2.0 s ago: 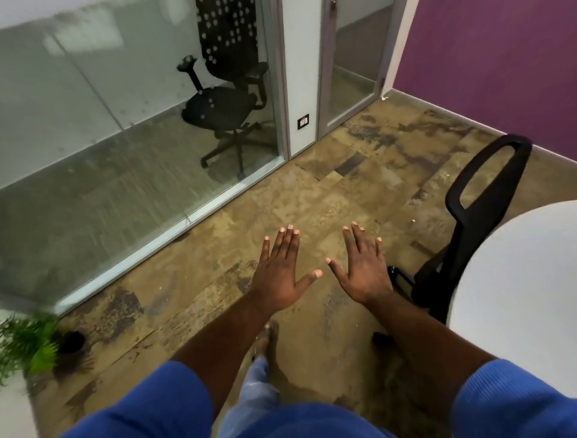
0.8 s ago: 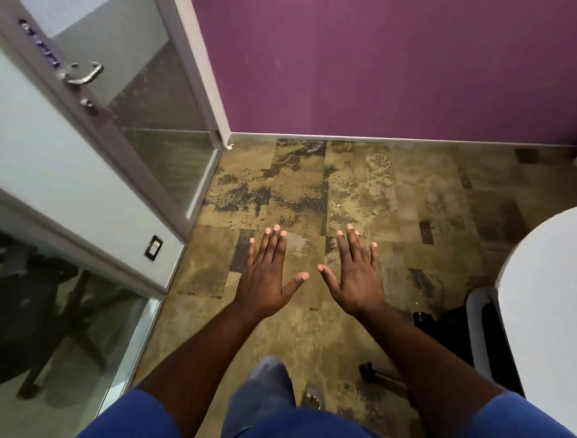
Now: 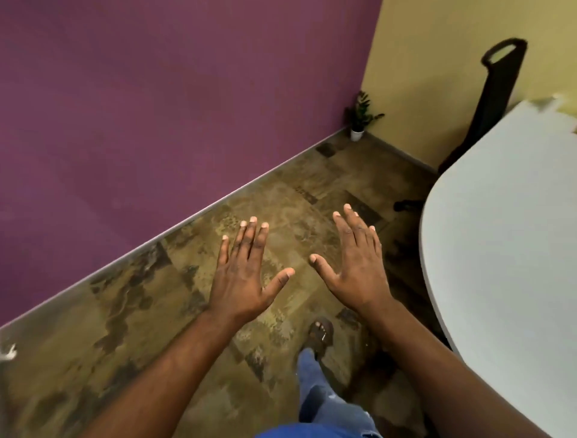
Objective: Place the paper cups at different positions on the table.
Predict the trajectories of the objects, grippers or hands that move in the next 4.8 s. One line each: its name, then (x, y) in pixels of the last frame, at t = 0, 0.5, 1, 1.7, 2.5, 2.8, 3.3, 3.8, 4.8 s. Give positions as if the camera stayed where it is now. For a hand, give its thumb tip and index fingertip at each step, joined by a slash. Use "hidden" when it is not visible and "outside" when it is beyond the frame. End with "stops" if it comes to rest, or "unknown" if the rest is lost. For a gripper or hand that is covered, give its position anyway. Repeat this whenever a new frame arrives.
white paper cup: hidden (555, 102) (555, 102) (555, 102) (555, 102) (555, 102) (558, 101) (573, 86) outside
left hand: (287, 268)/(261, 222) (360, 117)/(348, 91) (404, 52)/(405, 34) (502, 28)/(511, 15) (565, 50)/(576, 45) (557, 77)/(569, 73) (544, 102)/(555, 102) (562, 88)/(573, 85) outside
right hand: (315, 255)/(337, 213) (377, 116)/(398, 95) (417, 50)/(443, 39) (511, 33)/(539, 30) (556, 50)/(574, 59) (561, 62)/(575, 76) (549, 94)/(570, 100) (560, 83)/outside outside

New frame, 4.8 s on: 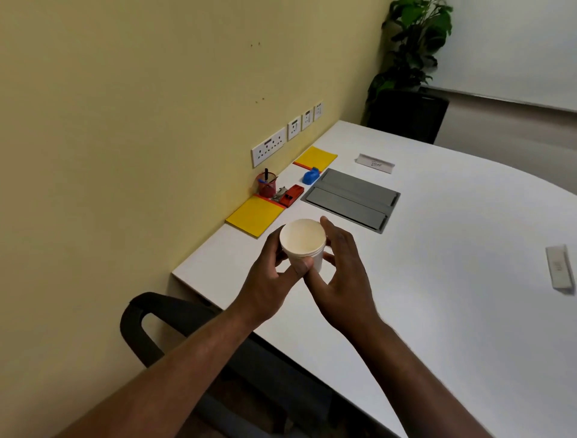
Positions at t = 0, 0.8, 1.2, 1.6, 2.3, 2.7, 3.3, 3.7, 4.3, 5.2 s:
white paper cup: (303, 242) (400, 260) (448, 255) (446, 252) (410, 222) (383, 236) (383, 243) stops
white paper cup: hidden hidden hidden hidden (394, 245) (379, 251) (386, 246) (420, 246) (524, 281) outside
left hand: (310, 260)/(295, 224) (428, 273)/(394, 237) (475, 273)/(442, 237) (474, 269)/(443, 234) (410, 252)/(384, 232) (391, 258)/(370, 243) (398, 255)/(378, 237) (436, 258)/(412, 232) (543, 305)/(516, 265) outside
right hand: (298, 261)/(323, 220) (414, 273)/(421, 241) (468, 260)/(461, 229) (464, 254)/(461, 225) (415, 214)/(418, 196) (379, 235)/(388, 217) (384, 240)/(395, 223) (432, 228)/(435, 220) (517, 280)/(522, 262) outside

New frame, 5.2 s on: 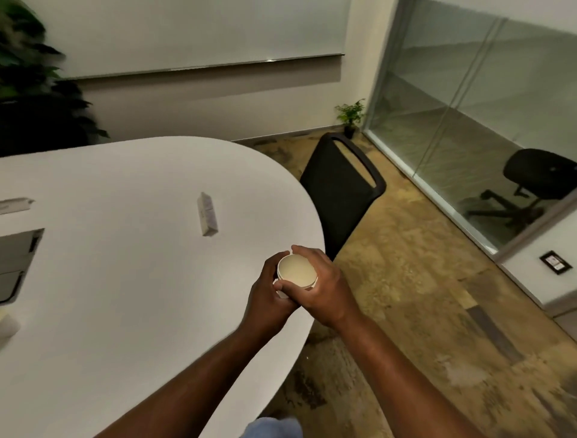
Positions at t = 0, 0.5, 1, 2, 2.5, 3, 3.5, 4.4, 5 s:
white paper cup: (296, 273) (399, 220) (458, 181) (403, 103) (362, 83) (314, 80) (268, 82) (208, 107) (172, 139)
left hand: (309, 294)/(292, 256) (413, 227)/(402, 200) (471, 187)/(459, 167) (414, 105)/(402, 94) (371, 80)/(360, 73) (323, 74)/(312, 70) (275, 76)/(265, 71) (213, 101)/(205, 102) (199, 133)/(201, 144)
right hand: (276, 283)/(292, 247) (391, 214)/(403, 196) (459, 176)/(458, 162) (408, 96)/(400, 88) (367, 76)/(355, 71) (321, 77)/(308, 70) (276, 77)/(260, 73) (215, 97)/(201, 97) (182, 134)/(158, 132)

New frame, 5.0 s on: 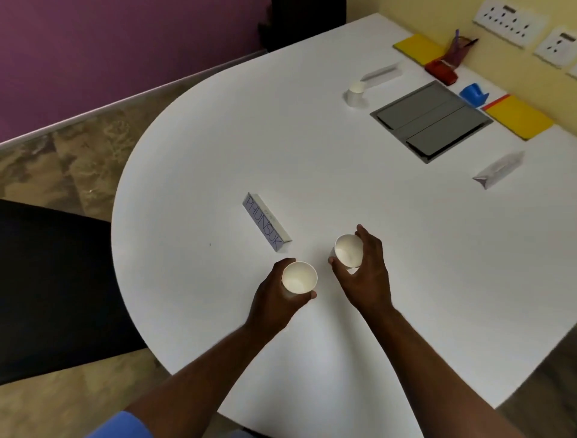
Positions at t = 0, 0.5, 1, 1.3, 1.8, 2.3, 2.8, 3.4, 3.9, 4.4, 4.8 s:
white paper cup: (298, 280) (299, 276) (308, 272) (320, 271) (375, 314) (423, 400) outside outside outside outside outside
left hand: (317, 296)/(293, 262) (317, 287)/(291, 260) (326, 282)/(300, 256) (340, 284)/(312, 255) (400, 332)/(371, 289) outside/(419, 366) outside outside outside outside outside
right hand: (331, 259)/(361, 227) (327, 258)/(346, 227) (331, 266)/(347, 232) (343, 264)/(364, 231) (380, 303)/(394, 265) (399, 419)/(427, 354) outside outside outside outside outside

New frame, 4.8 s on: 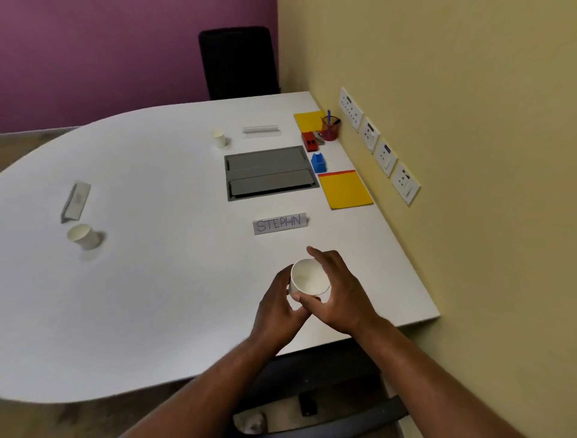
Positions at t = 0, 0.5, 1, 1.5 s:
white paper cup: (310, 279) (335, 245) (345, 218) (331, 199)
left hand: (319, 299)/(302, 265) (334, 264)/(319, 240) (322, 252)/(301, 238) (322, 256)/(302, 239)
right hand: (295, 295)/(310, 247) (325, 253)/(338, 221) (335, 226)/(347, 204) (322, 206)/(335, 189)

